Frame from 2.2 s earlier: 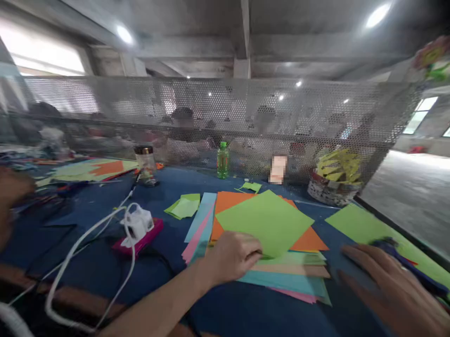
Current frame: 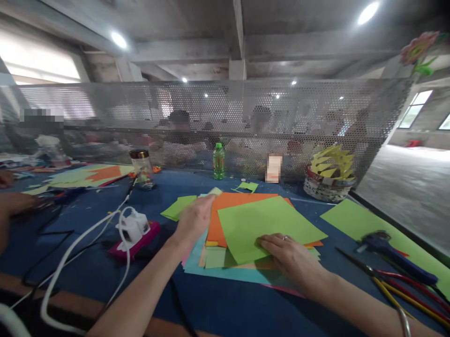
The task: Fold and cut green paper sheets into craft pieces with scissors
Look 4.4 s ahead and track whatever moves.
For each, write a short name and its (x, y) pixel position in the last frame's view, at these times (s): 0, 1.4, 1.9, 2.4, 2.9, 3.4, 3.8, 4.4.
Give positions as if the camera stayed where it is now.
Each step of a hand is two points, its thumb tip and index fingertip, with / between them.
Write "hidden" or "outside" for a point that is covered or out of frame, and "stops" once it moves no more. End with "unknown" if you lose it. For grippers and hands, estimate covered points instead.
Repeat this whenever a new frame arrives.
large green paper sheet: (267, 226) (274, 235) (272, 238) (273, 237) (272, 238) (277, 241) (279, 246) (279, 244)
small pale green paper square: (214, 194) (247, 224) (247, 224) (247, 226) (247, 226) (241, 252) stops
left hand: (207, 206)/(215, 197) (234, 258)/(252, 266) (236, 249)/(239, 246) (234, 241)/(246, 244) (238, 235)/(250, 232) (219, 267)/(246, 260) (218, 274)/(248, 263) (223, 275)/(249, 267)
right hand: (275, 253)/(257, 244) (275, 267)/(264, 249) (276, 269)/(265, 256) (281, 270)/(267, 256) (280, 270)/(266, 255) (277, 276)/(267, 263) (284, 282)/(266, 269) (269, 283)/(251, 264)

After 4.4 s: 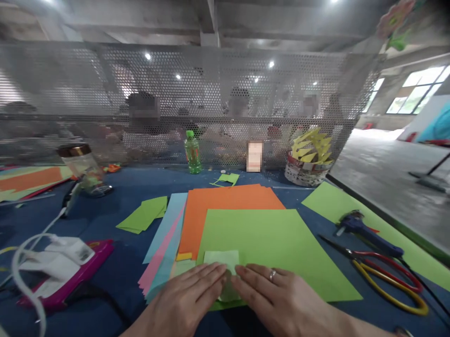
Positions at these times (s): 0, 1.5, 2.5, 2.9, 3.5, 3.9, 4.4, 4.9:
small pale green paper square: (221, 272) (215, 286) (214, 284) (216, 278) stops
left hand: (199, 299)/(231, 281) (177, 301)/(213, 294) (193, 308)/(211, 282) (193, 302)/(207, 302) (190, 304)/(204, 306) (188, 306)/(204, 310) (202, 322)/(219, 279) (191, 298)/(223, 278)
right hand: (255, 300)/(232, 281) (251, 314)/(232, 294) (249, 313)/(229, 296) (249, 313)/(229, 293) (250, 315)/(229, 295) (249, 316)/(229, 297) (248, 314)/(229, 297) (248, 304)/(229, 299)

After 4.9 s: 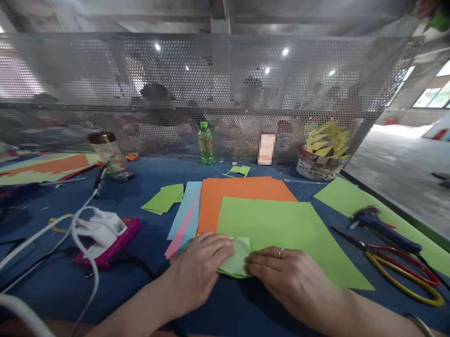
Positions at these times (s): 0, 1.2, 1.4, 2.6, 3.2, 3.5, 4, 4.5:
small pale green paper square: (234, 256) (235, 261) (235, 257) (232, 262) (233, 254) (233, 254) (234, 231) (235, 212)
left hand: (210, 270)/(239, 256) (212, 268)/(240, 260) (213, 266)/(240, 258) (209, 261)/(227, 260) (209, 261)/(230, 258) (208, 259)/(229, 259) (224, 240)/(226, 247) (228, 232)/(219, 240)
right hand: (262, 278)/(245, 273) (257, 275)/(240, 260) (262, 265)/(250, 269) (263, 273)/(249, 272) (289, 272)/(262, 263) (340, 272)/(309, 252) (333, 245)/(332, 253) (325, 235)/(321, 236)

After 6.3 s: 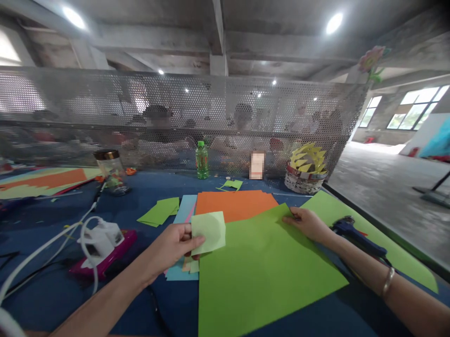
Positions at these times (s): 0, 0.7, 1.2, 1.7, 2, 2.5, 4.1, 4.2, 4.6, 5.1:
large green paper sheet: (259, 265) (248, 262) (251, 253) stops
small pale green paper square: (208, 232) (222, 262) (244, 270) (265, 293) (271, 300) (273, 304) (274, 297) stops
left hand: (213, 245)/(212, 241) (223, 269)/(224, 267) (240, 275)/(234, 282) outside/(285, 324) outside/(290, 334) outside/(283, 336) unknown
right hand: (283, 218)/(292, 224) (236, 201)/(234, 194) (252, 257)/(258, 259) (272, 278)/(275, 278) (280, 285)/(281, 285) (283, 288)/(283, 287) outside/(290, 325) outside/(291, 327) outside/(290, 328) (298, 334)/(292, 335)

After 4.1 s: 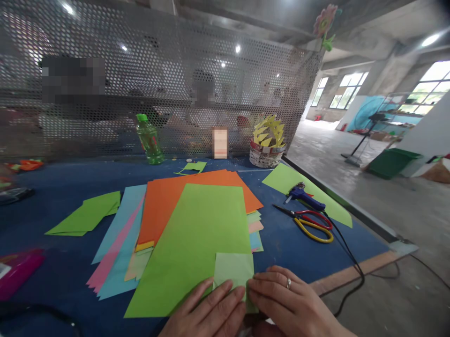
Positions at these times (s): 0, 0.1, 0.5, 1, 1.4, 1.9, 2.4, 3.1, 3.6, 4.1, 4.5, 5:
large green paper sheet: (205, 241) (206, 241) (205, 242) (204, 242) (204, 243) (205, 242) (204, 241) (201, 241) (196, 253) (201, 250) (197, 242) (199, 237)
small pale green paper square: (234, 277) (234, 277) (234, 278) (234, 278) (234, 277) (235, 276) (235, 274) (236, 272) (236, 278) (237, 287) hidden hidden
right hand: (255, 320)/(249, 299) (255, 317)/(249, 300) (256, 319)/(248, 302) (255, 305)/(250, 306) (262, 299)/(247, 303) (260, 300)/(251, 307) (264, 292)/(254, 307) (266, 291)/(242, 279) (254, 288)/(239, 286) (266, 282)/(243, 286) (257, 266)/(248, 272) (250, 245)/(258, 251)

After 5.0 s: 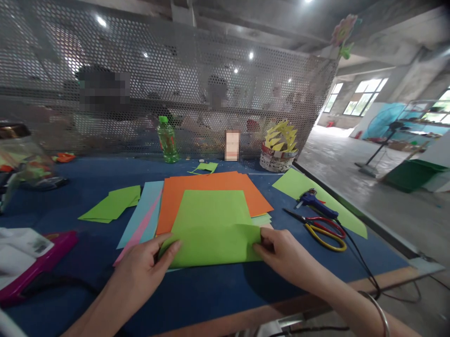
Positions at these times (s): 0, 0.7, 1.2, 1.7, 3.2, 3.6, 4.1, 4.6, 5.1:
left hand: (184, 245)/(183, 242) (189, 262)/(213, 234) (220, 292)/(244, 263) (223, 299)/(244, 264) (222, 302)/(242, 265) (225, 306)/(243, 264) (227, 307)/(242, 262) (234, 316)/(244, 262) (191, 256)/(190, 222)
right hand: (260, 245)/(269, 252) (261, 244)/(268, 250) (257, 243)/(268, 249) (256, 250)/(250, 225) (249, 254)/(243, 218) (250, 253)/(243, 219) (251, 252)/(242, 220) (243, 259)/(243, 217) (245, 259)/(244, 217)

